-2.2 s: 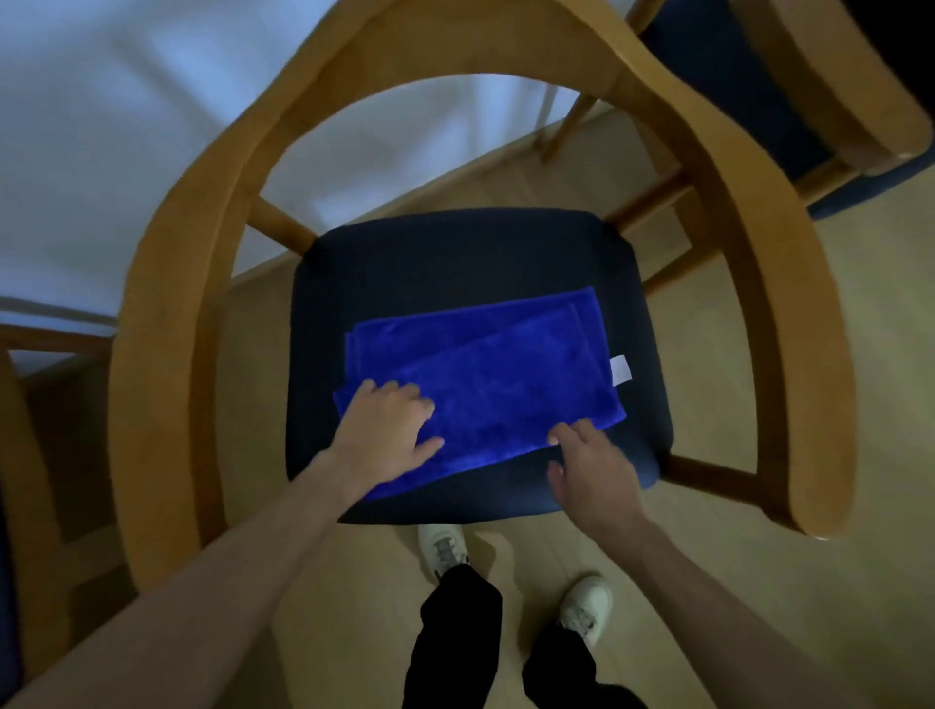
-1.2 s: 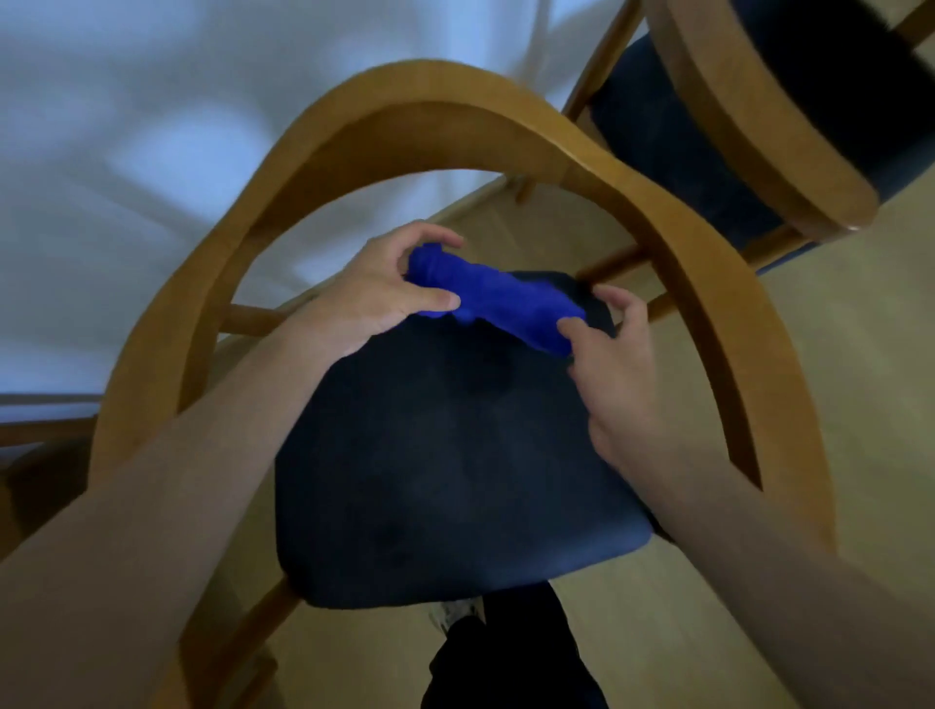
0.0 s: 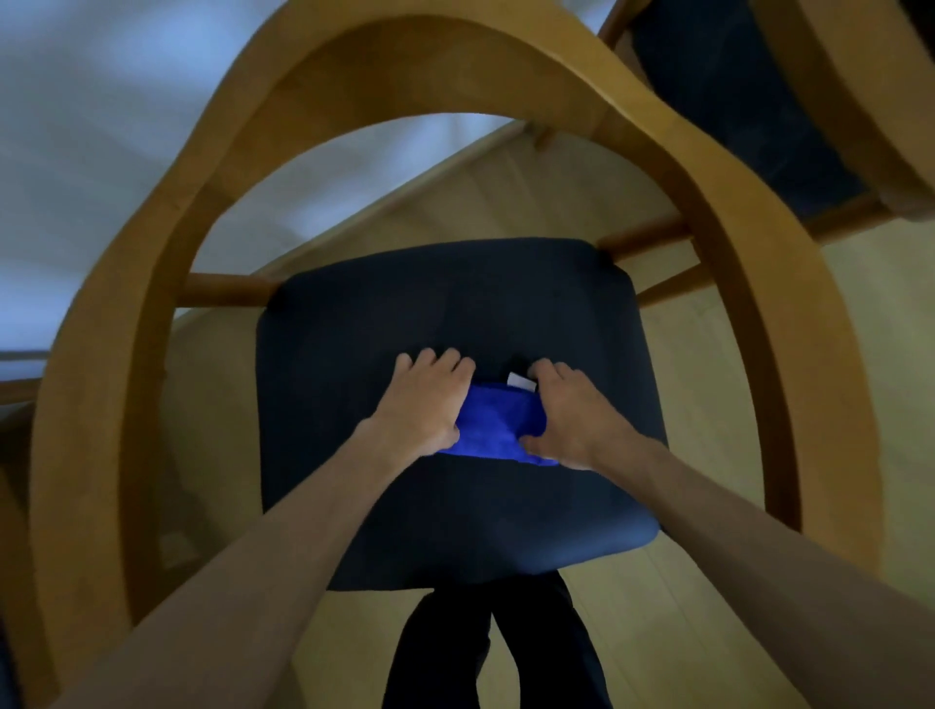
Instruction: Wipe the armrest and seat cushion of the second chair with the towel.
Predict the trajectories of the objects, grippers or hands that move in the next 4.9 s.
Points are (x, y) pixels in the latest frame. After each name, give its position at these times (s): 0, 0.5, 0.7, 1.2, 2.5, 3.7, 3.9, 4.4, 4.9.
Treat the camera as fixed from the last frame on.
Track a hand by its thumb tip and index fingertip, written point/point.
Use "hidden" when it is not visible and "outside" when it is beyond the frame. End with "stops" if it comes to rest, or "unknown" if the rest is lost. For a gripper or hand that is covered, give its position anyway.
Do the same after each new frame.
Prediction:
blue towel: (497, 421) (485, 368) (498, 231) (483, 374) (558, 368) (608, 308) (572, 428) (560, 275) (582, 244)
left hand: (454, 427)/(467, 372) (455, 398)/(463, 340) (455, 251)/(465, 230) (450, 386)/(476, 346) (526, 389)/(557, 344) (570, 307)/(601, 300) (534, 433)/(564, 409) (531, 278)/(563, 250) (554, 231)/(579, 208)
right hand: (520, 442)/(527, 384) (518, 402)/(484, 335) (536, 251)/(518, 214) (521, 395)/(497, 346) (594, 402)/(575, 349) (637, 361)/(640, 303) (603, 466)/(595, 403) (604, 326)/(595, 269) (610, 292)/(596, 246)

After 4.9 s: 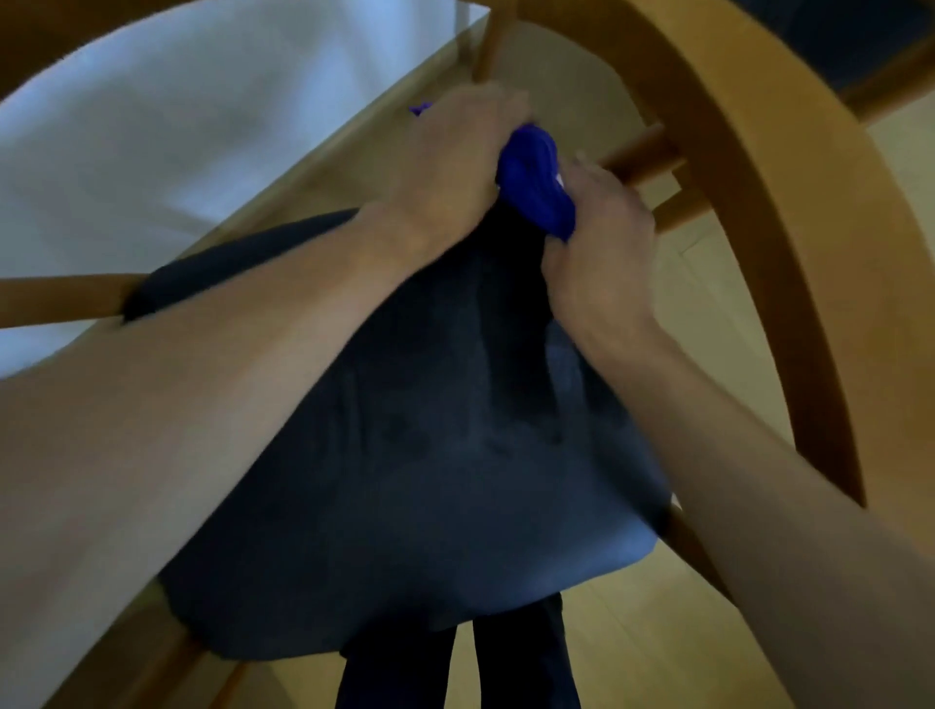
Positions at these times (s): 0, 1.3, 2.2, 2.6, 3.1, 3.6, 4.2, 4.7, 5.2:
blue towel: (529, 172) (240, 280) (268, 342) (301, 385) (257, 313) (195, 355) (174, 390) (187, 396) (133, 349)
left hand: (489, 159)/(519, 123) (199, 321)/(221, 247) (230, 380)/(240, 351) (275, 439)/(272, 386) (233, 355)/(224, 305) (168, 405)/(143, 335) (175, 448)/(120, 390) (220, 445)/(184, 426) (135, 403)/(100, 369)
right hand: (574, 235)/(548, 173) (292, 317)/(254, 238) (333, 319)/(272, 291) (380, 426)/(317, 361) (342, 334)/(276, 276) (282, 346)/(215, 301) (230, 365)/(161, 350) (214, 357)/(171, 369) (166, 332)/(130, 329)

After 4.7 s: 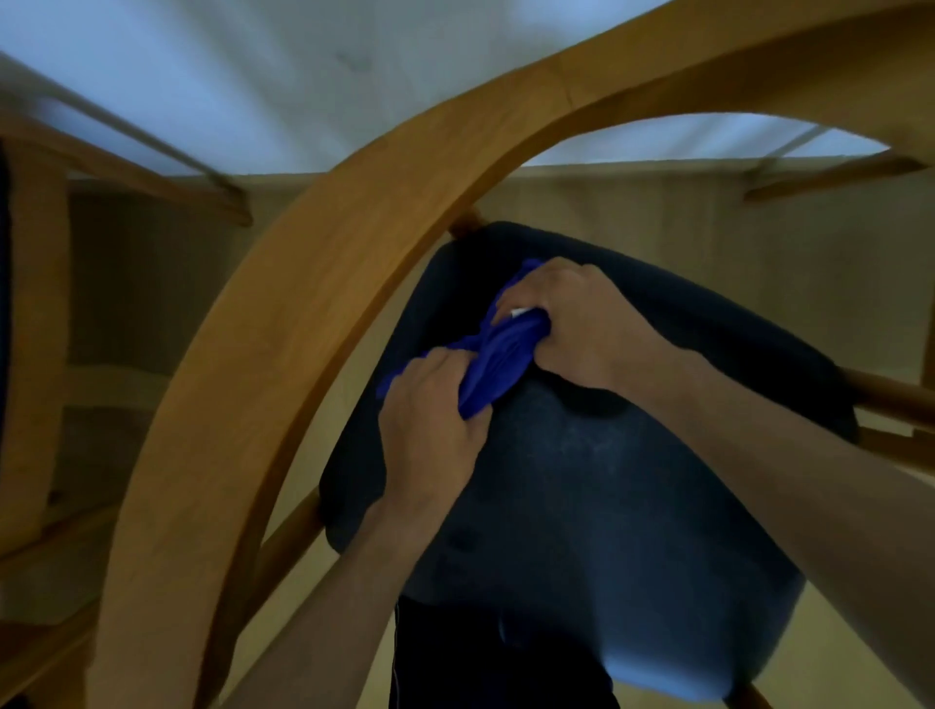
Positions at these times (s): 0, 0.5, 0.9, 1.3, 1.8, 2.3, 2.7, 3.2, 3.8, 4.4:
blue towel: (494, 351) (475, 283) (472, 274) (432, 435) (441, 322) (445, 405) (468, 570) (666, 615) (480, 625) (762, 565)
left hand: (487, 403)/(477, 372) (437, 320)/(435, 277) (437, 292)/(443, 269) (394, 486)/(399, 417) (392, 369)/(397, 304) (390, 436)/(403, 371) (428, 609)/(438, 537) (633, 603)/(680, 586) (449, 612)/(509, 586) (506, 566)/(564, 438)
right hand: (540, 338)/(497, 322) (513, 291)/(490, 269) (509, 275)/(478, 252) (503, 461)/(456, 415) (492, 343)/(459, 286) (506, 438)/(471, 374) (544, 597)/(492, 539) (667, 705)/(704, 632) (460, 660)/(515, 599) (726, 573)/(799, 537)

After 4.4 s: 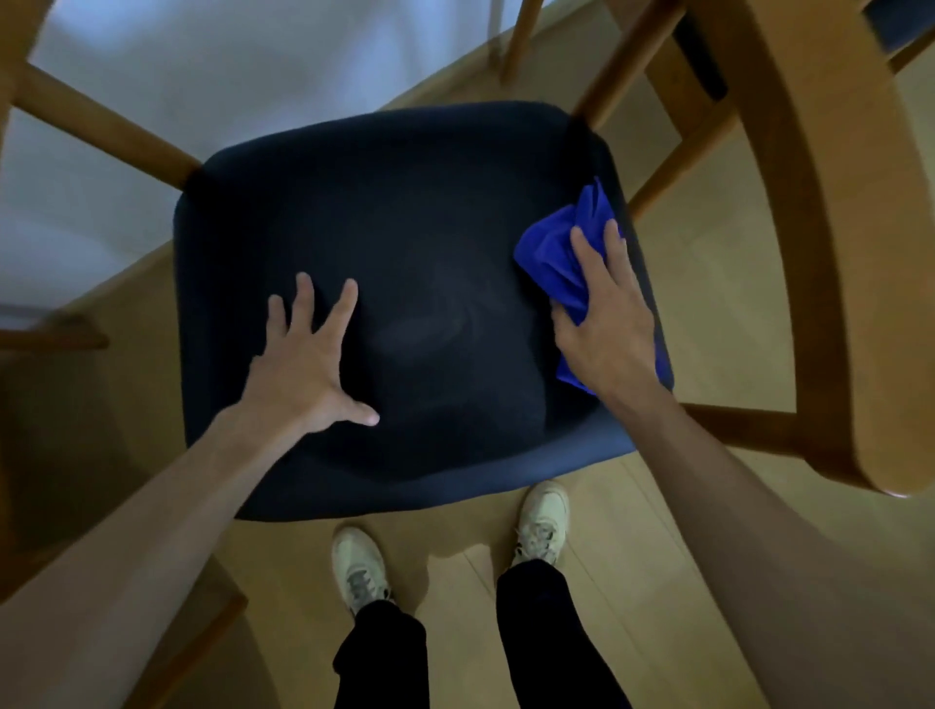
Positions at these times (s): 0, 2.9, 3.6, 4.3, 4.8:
blue towel: (577, 278) (291, 503) (395, 506) (473, 495) (481, 488)
left hand: (379, 421)/(349, 276) (144, 539)/(149, 507) (162, 528)/(161, 547) (233, 548)/(234, 482) (320, 499)/(329, 434)
right hand: (560, 306)/(582, 232) (325, 549)/(272, 554) (422, 548)/(388, 561) (495, 532)/(478, 543) (508, 521)/(490, 527)

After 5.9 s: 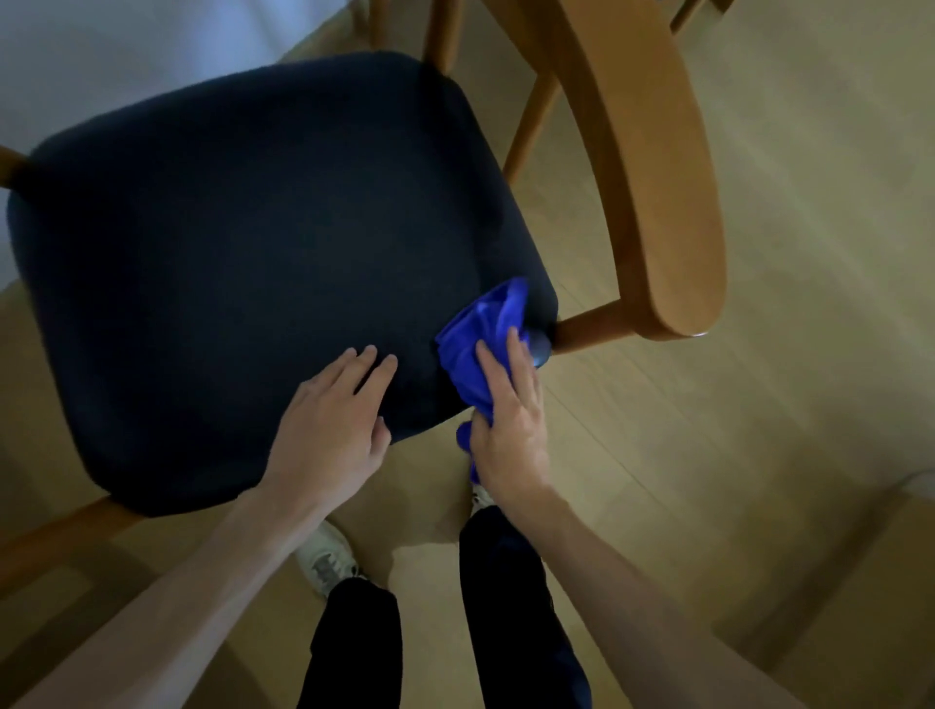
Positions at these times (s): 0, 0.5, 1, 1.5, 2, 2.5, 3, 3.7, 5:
blue towel: (486, 355) (492, 350) (357, 392) (360, 352) (490, 257) (494, 197) (536, 243) (308, 85) (364, 64)
left hand: (377, 420)/(386, 359) (323, 391)/(328, 333) (240, 461)/(247, 405) (266, 433)/(274, 369) (339, 371)/(346, 311) (363, 333)/(368, 274) (380, 250)/(388, 196) (205, 157)/(211, 98) (123, 186)/(107, 130)
right hand: (482, 410)/(485, 345) (476, 403)/(486, 339) (395, 433)/(367, 363) (399, 386)/(371, 319) (492, 294)/(488, 244) (491, 243)/(482, 186) (542, 252)/(554, 219) (302, 133)/(307, 68) (379, 85)/(366, 60)

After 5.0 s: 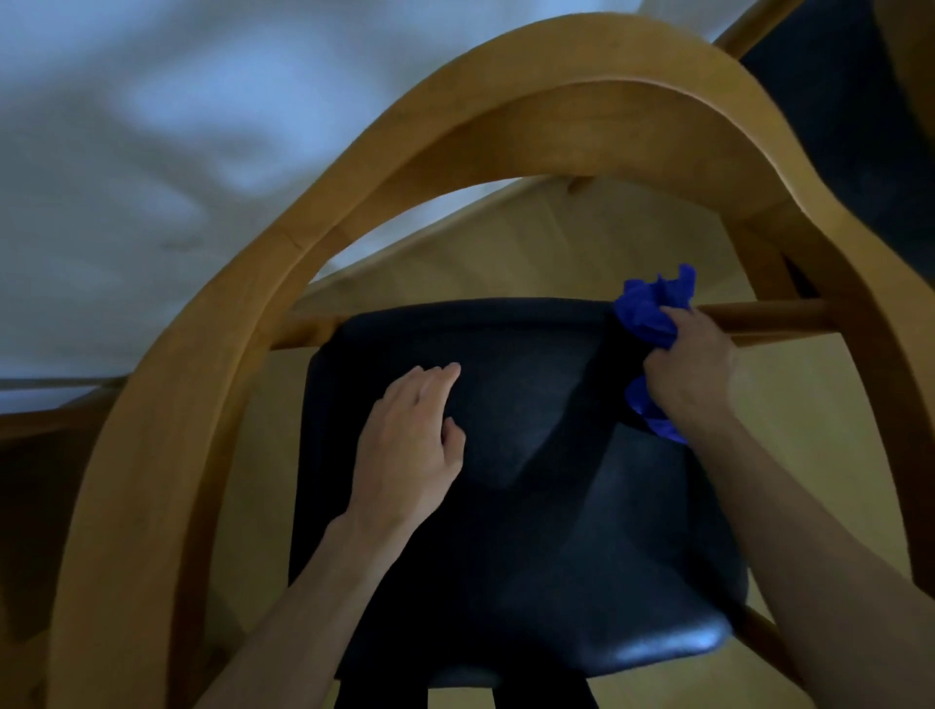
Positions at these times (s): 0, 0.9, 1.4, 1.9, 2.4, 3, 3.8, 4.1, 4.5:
blue towel: (656, 329) (447, 323) (394, 339) (377, 497) (407, 631) outside (129, 648) (155, 597) (142, 533)
wooden armchair with dark seat cushion: (511, 460) (511, 460) (511, 460) (511, 460) (511, 460) (511, 460) (562, 375) (551, 340) (546, 303)
left hand: (451, 418)/(450, 364) (332, 487)/(317, 440) (354, 539)/(328, 482) (363, 635)/(337, 571) outside/(340, 687) outside (331, 696)/outside (363, 628)/(266, 653) (369, 574)/(269, 587)
right hand: (670, 356)/(656, 322) (460, 355)/(438, 311) (443, 369)/(402, 325) (437, 495)/(377, 482) (449, 660)/(393, 681) outside outside/(107, 553) (189, 633)/(140, 502) (188, 579)/(125, 452)

